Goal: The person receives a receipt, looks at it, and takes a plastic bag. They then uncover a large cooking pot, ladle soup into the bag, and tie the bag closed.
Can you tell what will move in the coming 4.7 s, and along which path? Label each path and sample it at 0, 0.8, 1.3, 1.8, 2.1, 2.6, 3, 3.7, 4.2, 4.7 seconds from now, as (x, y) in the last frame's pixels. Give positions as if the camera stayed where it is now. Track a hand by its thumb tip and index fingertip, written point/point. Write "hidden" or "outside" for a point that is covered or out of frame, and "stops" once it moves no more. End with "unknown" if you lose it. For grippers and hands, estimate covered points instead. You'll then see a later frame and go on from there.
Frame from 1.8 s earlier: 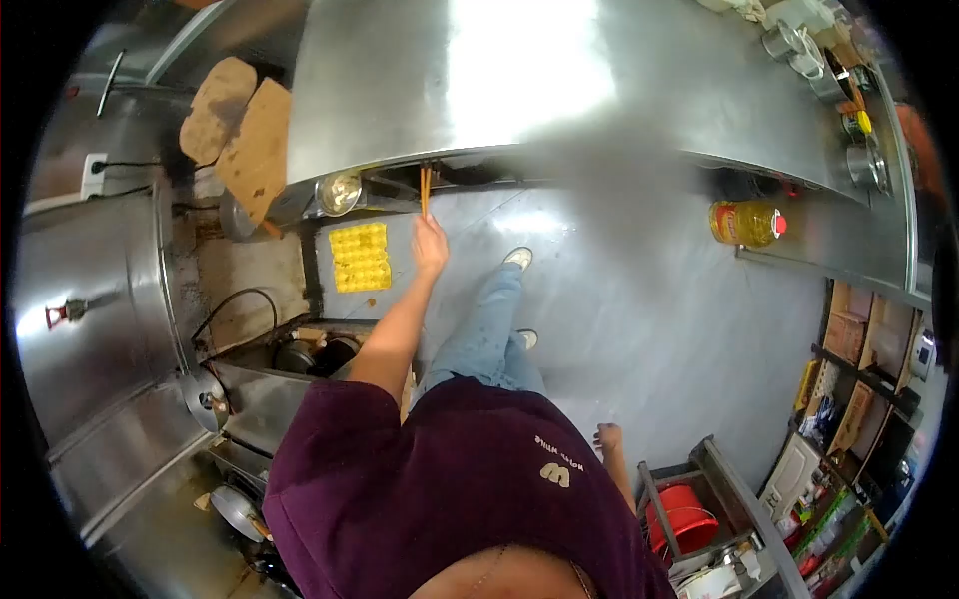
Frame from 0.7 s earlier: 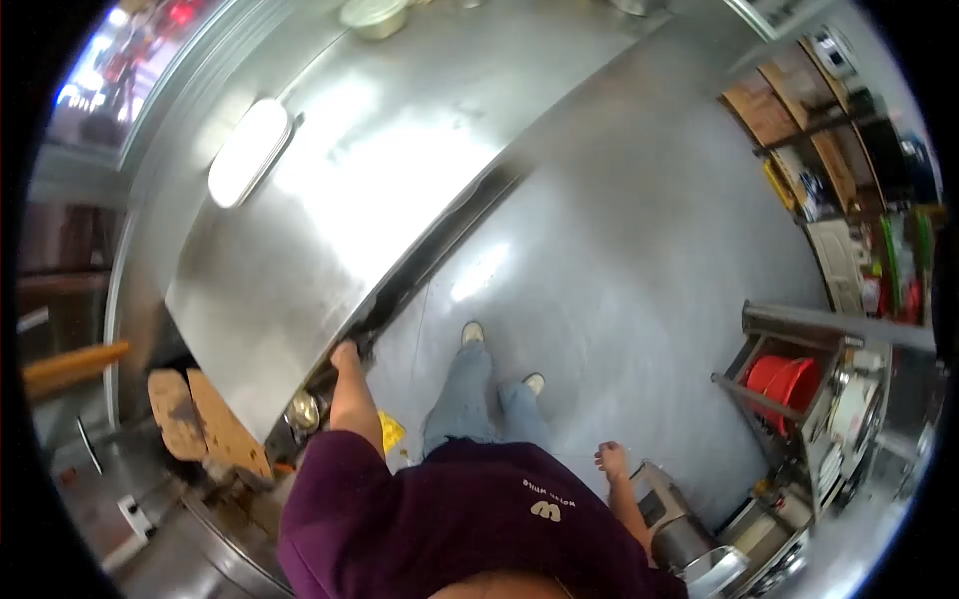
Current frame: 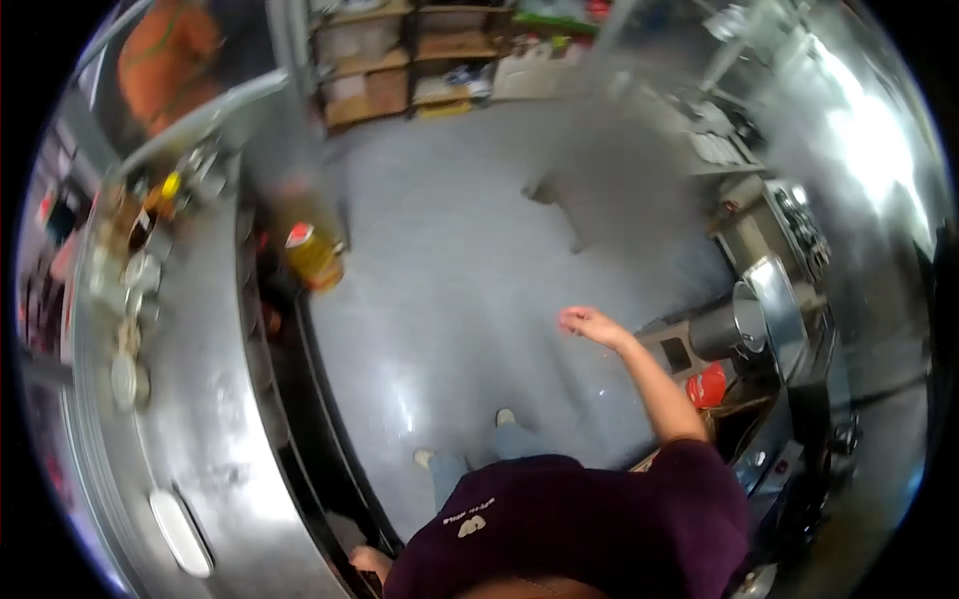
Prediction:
beige cleaning cloth: (127, 337) (127, 337) (127, 337) (127, 337) (127, 337) (127, 337) (127, 337) (126, 331) (171, 323) (422, 156)
left hand: (352, 546)/(358, 548) (520, 303)/(512, 299) outside outside outside (341, 188)/(338, 197) (131, 296)/(131, 301) (129, 331)/(121, 337) (182, 316)/(172, 329) (424, 160)/(417, 166)
right hand: (571, 324)/(562, 323) (607, 332)/(606, 333) (618, 313)/(623, 312) (564, 238)/(562, 245) (530, 279)/(529, 281) (517, 261)/(515, 266) (442, 282)/(441, 286) (380, 280)/(386, 281) (368, 268)/(372, 274) (417, 145)/(423, 144)

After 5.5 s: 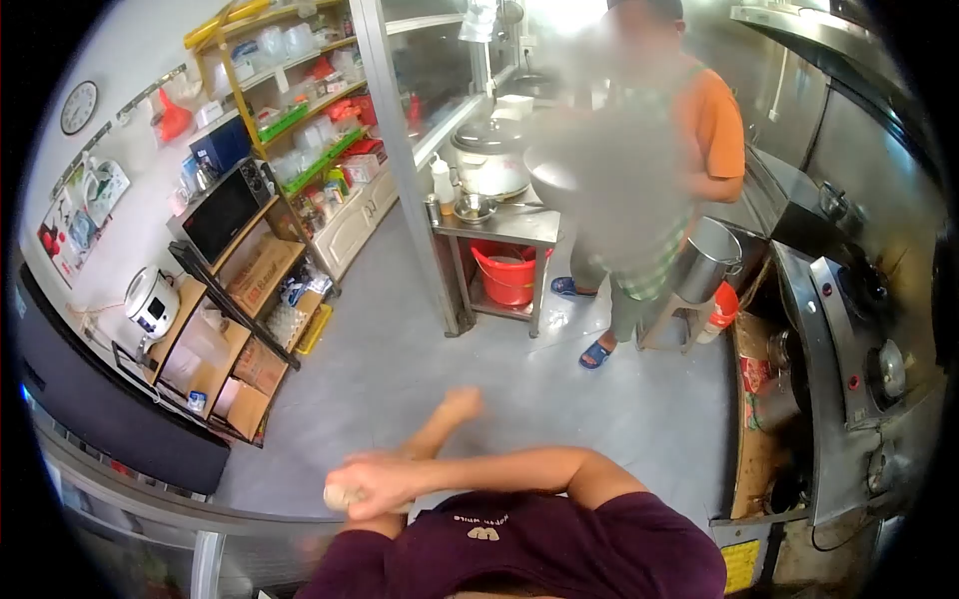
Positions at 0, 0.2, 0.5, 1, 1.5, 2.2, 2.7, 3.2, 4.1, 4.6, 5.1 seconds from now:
beige cleaning cloth: (342, 494) (378, 437) (461, 417) (466, 536) (414, 516) (384, 496) (491, 463) (483, 466) outside hidden hidden
left hand: (478, 405)/(472, 405) (439, 354)/(448, 358) (386, 355)/(397, 336) (276, 450)/(289, 430) (386, 510)/(400, 492) (394, 488)/(372, 480) (489, 474)/(466, 452) (453, 453)/(464, 422) outside unknown
right hand: (358, 510)/(337, 489) (389, 447)/(375, 417) (439, 391)/(434, 395) (424, 525)/(422, 536) (409, 488)/(407, 481) (400, 508)/(374, 496) (410, 503)/(396, 496) (264, 304)/(258, 307) outside (489, 552)/(488, 535) (443, 506)/(455, 499)

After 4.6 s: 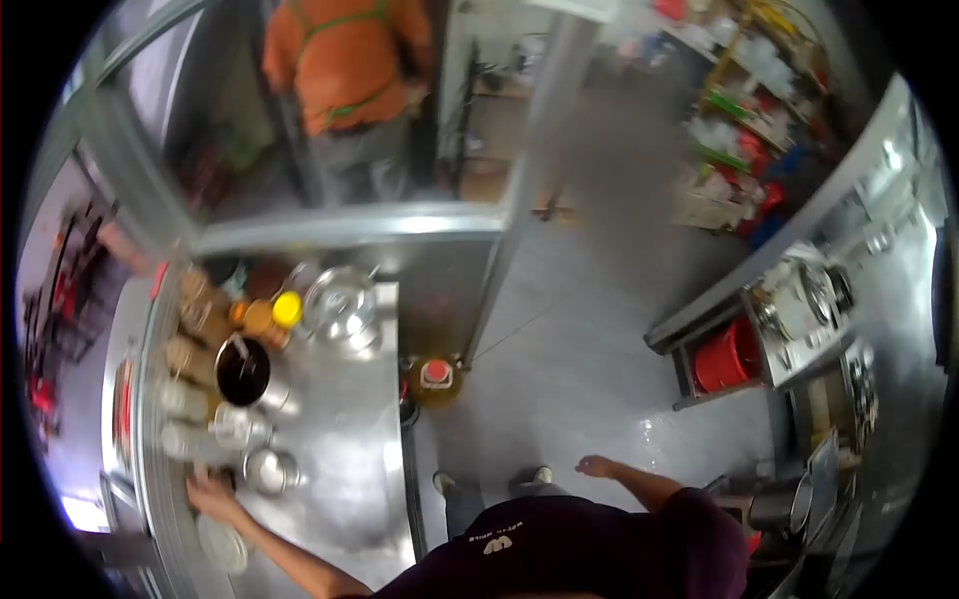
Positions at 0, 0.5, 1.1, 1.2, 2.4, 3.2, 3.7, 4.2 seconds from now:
printed paper receipt: hidden hidden hidden hidden (700, 24) (679, 38) (660, 52) hidden
left hand: (197, 475)/(185, 476) (613, 267)/(617, 258) (703, 102)/(695, 96) (696, 79)/(686, 74) (706, 24)/(700, 22) (683, 14)/(677, 13) (662, 58)/(658, 53) unknown
right hand: (571, 473)/(576, 464) (610, 418)/(603, 422) (730, 150)/(737, 137) (732, 124)/(738, 111) (710, 43)/(713, 38) stops

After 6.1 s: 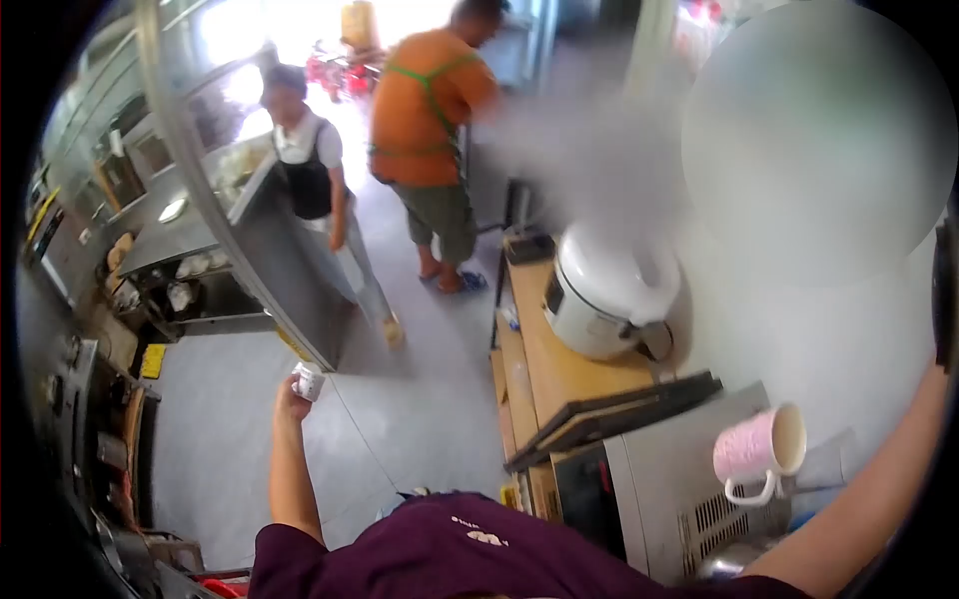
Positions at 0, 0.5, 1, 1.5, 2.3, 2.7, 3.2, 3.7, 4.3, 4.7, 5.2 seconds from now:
printed paper receipt: (307, 382) (269, 331) (281, 262) (448, 389) (279, 499) (245, 518) (179, 476) (125, 506) hidden hidden hidden
crumpled white tissue: hidden hidden hidden hidden hidden (210, 482) (175, 412) (113, 432) (101, 463) (110, 506) hidden
left hand: (298, 372)/(306, 369) (262, 328)/(268, 321) (274, 258)/(275, 245) (432, 402)/(445, 373) (358, 519)/(363, 507) (243, 522)/(240, 512) (176, 478)/(182, 476) (122, 510)/(125, 507) unknown

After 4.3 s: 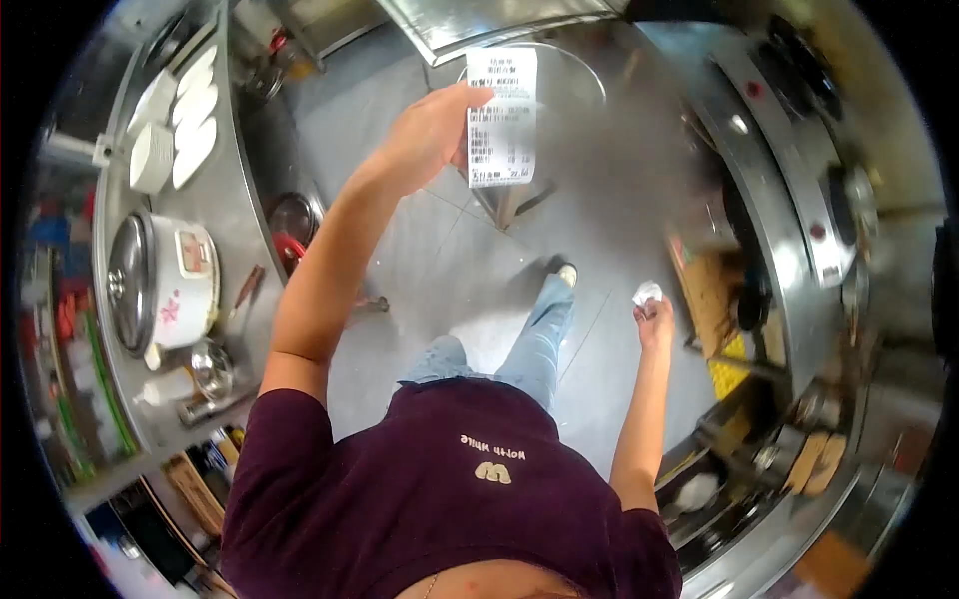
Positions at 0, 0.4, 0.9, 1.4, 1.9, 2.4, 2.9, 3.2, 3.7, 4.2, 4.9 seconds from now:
printed paper receipt: (502, 117) (520, 22) outside (210, 134) (157, 242) (161, 221) (170, 248) (149, 301) (219, 399) (274, 347) (249, 348)
crumpled white tissue: (647, 295) (635, 152) hidden hidden hidden hidden hidden hidden hidden hidden hidden
left hand: (477, 96)/(505, 100) outside/(522, 9) outside (160, 147)/(184, 125) (111, 267)/(127, 245) (107, 238)/(122, 223) (123, 272)/(133, 250) (107, 339)/(115, 315) (200, 415)/(202, 404) (253, 360)/(248, 372) (253, 368)/(243, 374)
right hand: (649, 304)/(653, 290) (638, 150)/(637, 146) (616, 53)/(616, 53) (275, 108)/(248, 106) (171, 218)/(175, 222) (180, 184)/(186, 183) (187, 209)/(197, 198) (155, 280)/(161, 272) (224, 389)/(232, 385) (286, 333)/(289, 325) (281, 325)/(276, 320)

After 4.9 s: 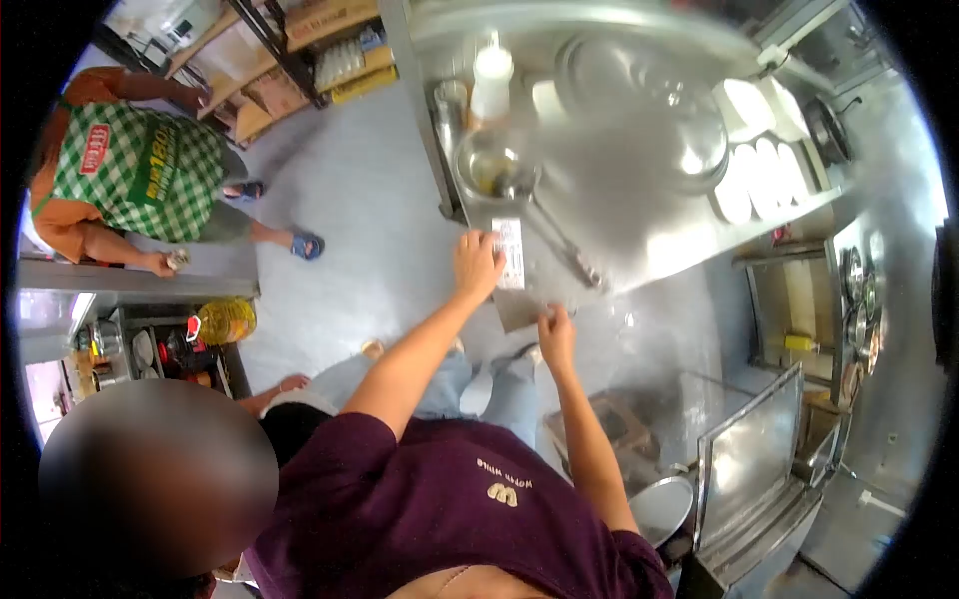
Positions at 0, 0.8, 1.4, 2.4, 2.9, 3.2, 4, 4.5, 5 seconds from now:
clear plastic bag: hidden hidden hidden hidden hidden hidden (596, 212) (497, 244) (446, 241)
left hand: (502, 254)/(497, 236) (517, 217)/(510, 208) outside unknown
right hand: (543, 316)/(548, 307) (839, 44)/(839, 34) unknown

